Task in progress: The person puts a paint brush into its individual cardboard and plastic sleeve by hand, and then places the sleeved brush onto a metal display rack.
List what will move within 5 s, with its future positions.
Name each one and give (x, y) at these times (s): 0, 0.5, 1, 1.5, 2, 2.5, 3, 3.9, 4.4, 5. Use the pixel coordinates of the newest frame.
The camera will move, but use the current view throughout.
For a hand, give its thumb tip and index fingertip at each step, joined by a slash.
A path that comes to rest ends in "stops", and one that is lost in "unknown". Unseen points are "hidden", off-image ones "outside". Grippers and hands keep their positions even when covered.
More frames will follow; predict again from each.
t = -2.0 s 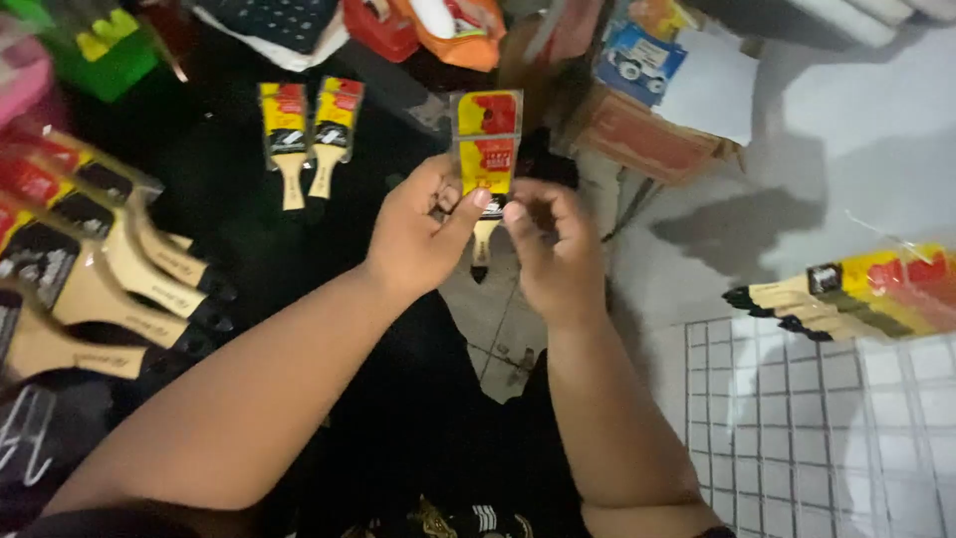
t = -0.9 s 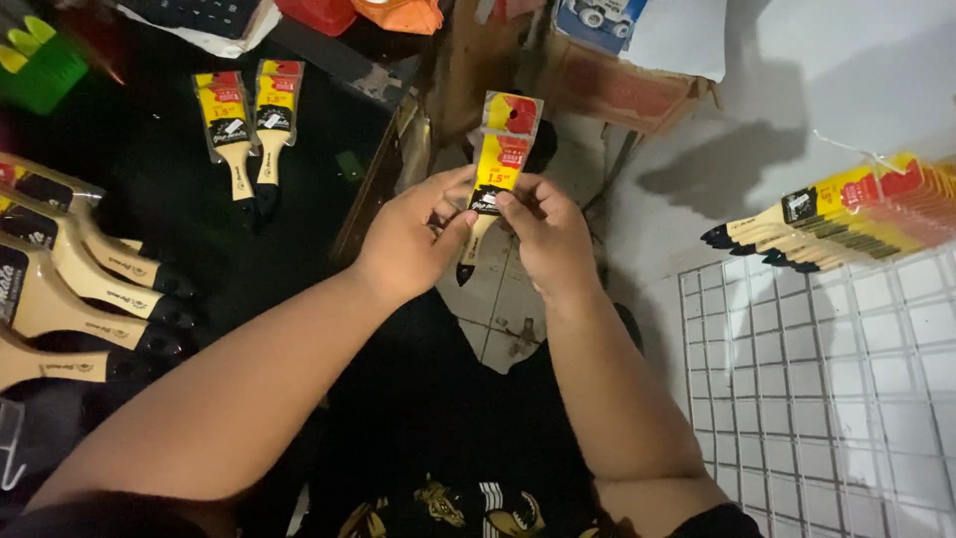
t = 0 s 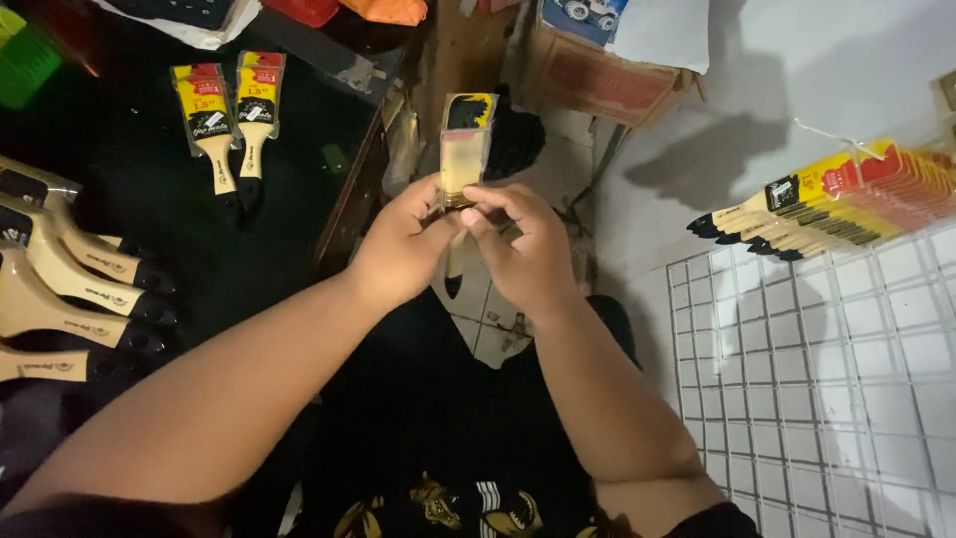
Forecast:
small paint brush in yellow and red sleeve: (463, 179) (475, 185) (468, 191) (470, 193) (464, 186) (473, 182) (449, 180) (433, 116) (429, 40) (415, 43)
left hand: (463, 200)/(469, 165) (475, 206)/(478, 173) (464, 203)/(467, 169) (475, 206)/(477, 177) (462, 201)/(463, 169) (472, 194)/(477, 174) (426, 170)/(435, 163) (412, 99)/(420, 103) (405, 19)/(413, 30) (395, 27)/(404, 33)
right hand: (468, 206)/(468, 191) (462, 202)/(484, 181) (486, 192)/(489, 187) (489, 193)/(492, 191) (505, 206)/(497, 190) (479, 190)/(513, 168) (465, 180)/(499, 175) (474, 82)/(487, 79) outside outside

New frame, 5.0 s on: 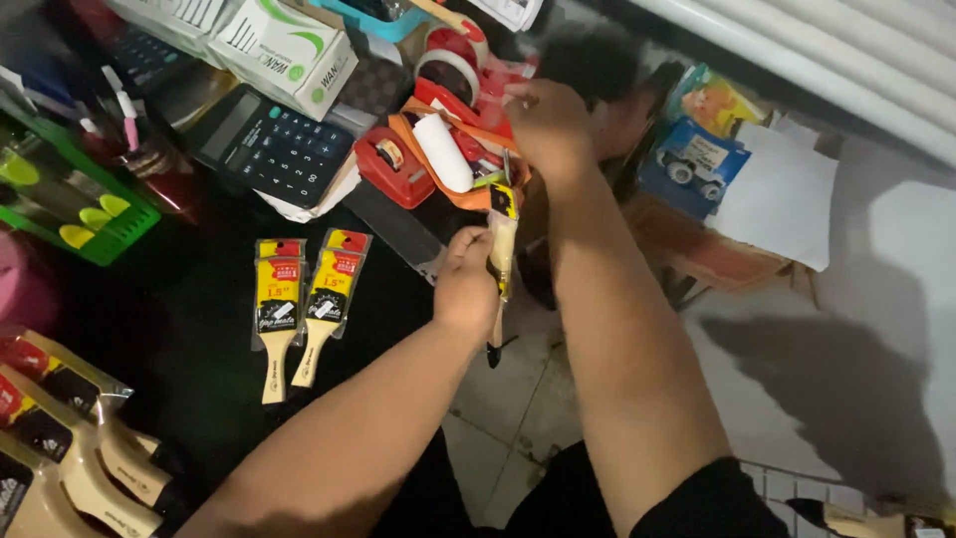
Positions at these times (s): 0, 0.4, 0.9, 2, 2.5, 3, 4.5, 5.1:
small paint brush in yellow and red sleeve: (502, 262) (504, 265) (509, 266) (521, 262) (587, 312) (664, 498) (612, 537) (595, 537)
left hand: (484, 241)/(493, 252) (487, 244)/(498, 253) (489, 245)/(500, 252) (499, 248)/(515, 253) (565, 291)/(574, 304) (659, 488)/(656, 482) (585, 533)/outside (570, 508)/(578, 532)
right hand: (513, 98)/(499, 99) (512, 97)/(509, 112) (529, 99)/(528, 115) (565, 159)/(565, 173) (598, 305)/(639, 283) (743, 528)/(781, 497) outside outside

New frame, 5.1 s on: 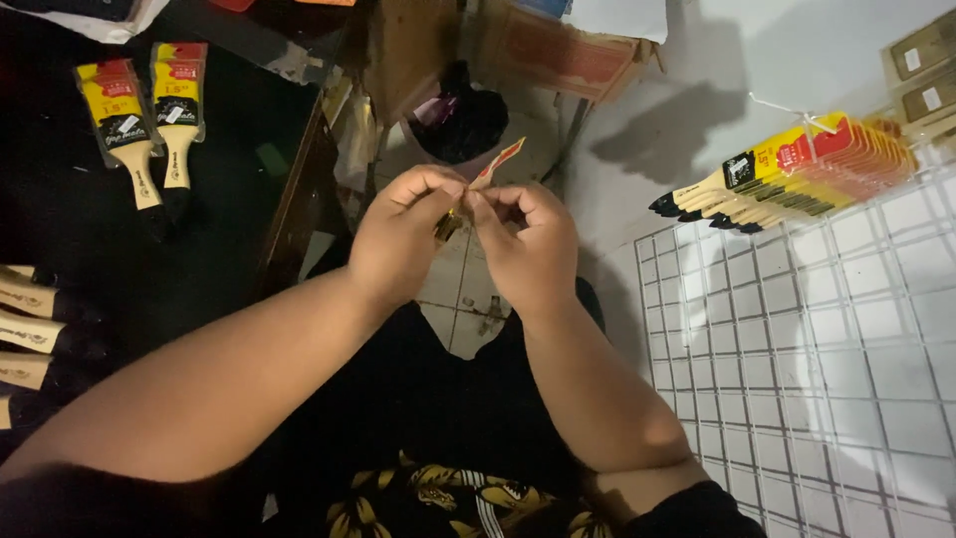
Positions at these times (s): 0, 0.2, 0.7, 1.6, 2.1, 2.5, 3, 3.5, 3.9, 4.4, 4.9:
small paint brush in yellow and red sleeve: (472, 188) (468, 185) (470, 188) (472, 182) (475, 185) (468, 184) (484, 174) (468, 179) (464, 182) (509, 179) (486, 196)
left hand: (450, 181)/(461, 196) (452, 176)/(456, 189) (452, 175)/(458, 179) (446, 182)/(447, 189) (440, 178)/(439, 185) (434, 162)/(441, 180) (438, 164)/(443, 154) (450, 176)/(472, 178) (444, 172)/(472, 162) (365, 134)/(442, 99) (463, 193)/(488, 200)
right hand: (475, 191)/(479, 198) (469, 191)/(475, 195) (472, 186)/(478, 192) (478, 200)/(482, 202) (484, 187)/(494, 188) (465, 202)/(481, 191) (488, 195)/(503, 191) (462, 216)/(484, 194) (463, 207)/(481, 190) (513, 202)/(505, 184) (486, 214)/(506, 189)

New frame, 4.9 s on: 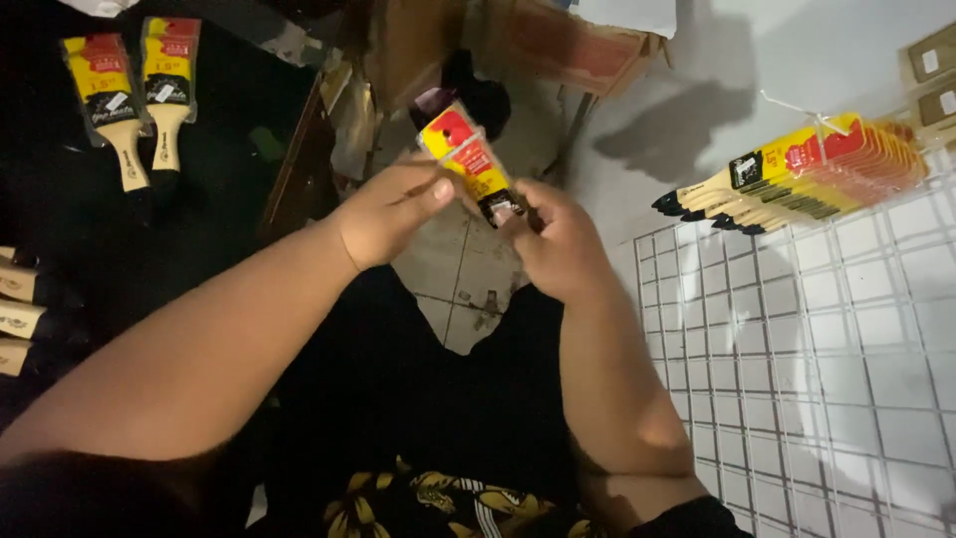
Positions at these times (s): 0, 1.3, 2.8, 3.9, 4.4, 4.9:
small paint brush in yellow and red sleeve: (487, 187) (532, 146) (544, 200) (753, 146) (759, 157) (753, 158)
left hand: (463, 183)/(489, 192) (476, 234)/(483, 141) (564, 166)/(562, 170) (823, 90)/(815, 111) (823, 107)/(807, 121) (751, 139)/(756, 109)
right hand: (486, 206)/(507, 181) (532, 179)/(562, 143) (596, 198)/(593, 203) (842, 134)/(807, 149) (845, 157)/(820, 159) (848, 153)/(863, 156)

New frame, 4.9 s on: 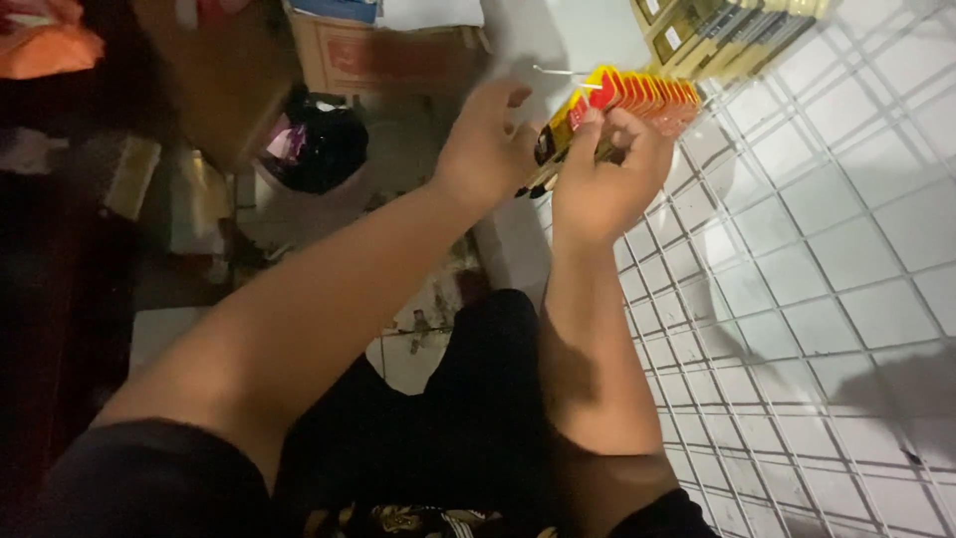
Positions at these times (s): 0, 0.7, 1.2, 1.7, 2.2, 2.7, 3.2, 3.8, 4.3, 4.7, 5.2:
small paint brush in yellow and red sleeve: (559, 131) (543, 145) stops
small paint brush in yellow and red sleeve: outside outside outside outside outside outside outside (93, 297) (140, 309) (166, 269) (129, 228)
left hand: (529, 122)/(528, 91) (252, 185)/(241, 165) (5, 265)/outside outside outside outside outside (24, 284)/(31, 275) (76, 282)/(89, 281) (126, 222)/(137, 221) (69, 187)/(98, 186)
right hand: (600, 116)/(612, 116) (295, 180)/(304, 157) (68, 226)/(47, 199) outside outside outside outside (40, 262)/(67, 260) (100, 260)/(122, 260) (125, 226)/(162, 237) (86, 177)/(129, 189)

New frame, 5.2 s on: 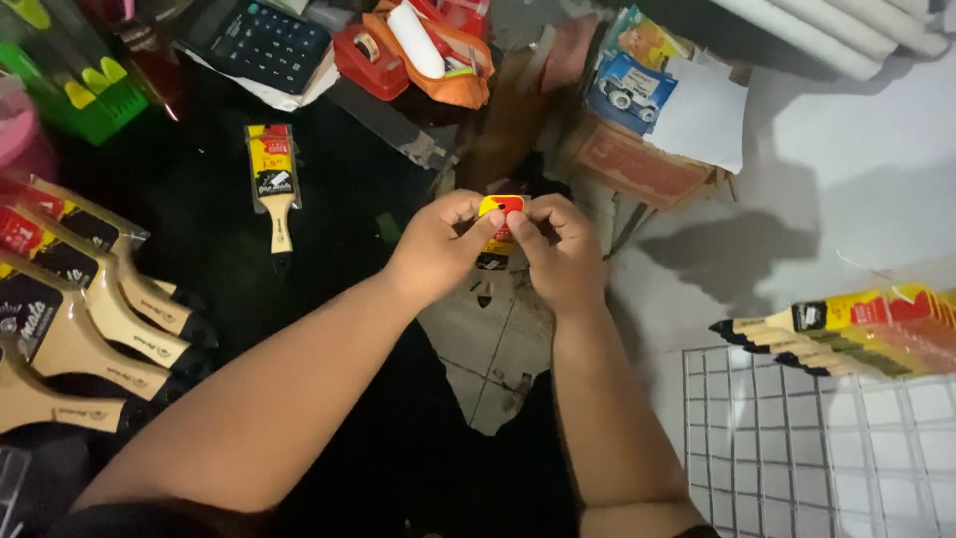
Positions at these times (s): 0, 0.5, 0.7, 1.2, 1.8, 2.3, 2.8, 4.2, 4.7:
small paint brush in yellow and red sleeve: (496, 247) (448, 198) (442, 193) (450, 184) (470, 83) (479, 71) (478, 74) (543, 148) (609, 260)
left hand: (495, 210)/(500, 213) (443, 160)/(453, 162) (434, 159)/(445, 160) (450, 170)/(460, 176) (463, 51)/(470, 53) (471, 43)/(480, 45) (471, 45)/(474, 45) (563, 82)/(553, 93) (619, 218)/(654, 188)
right hand: (511, 209)/(516, 223) (493, 91)/(500, 99) (492, 27)/(489, 23) (474, 6)/outside outside/(472, 9) outside outside/(494, 9) (581, 158)/(579, 170) (617, 282)/(650, 275)

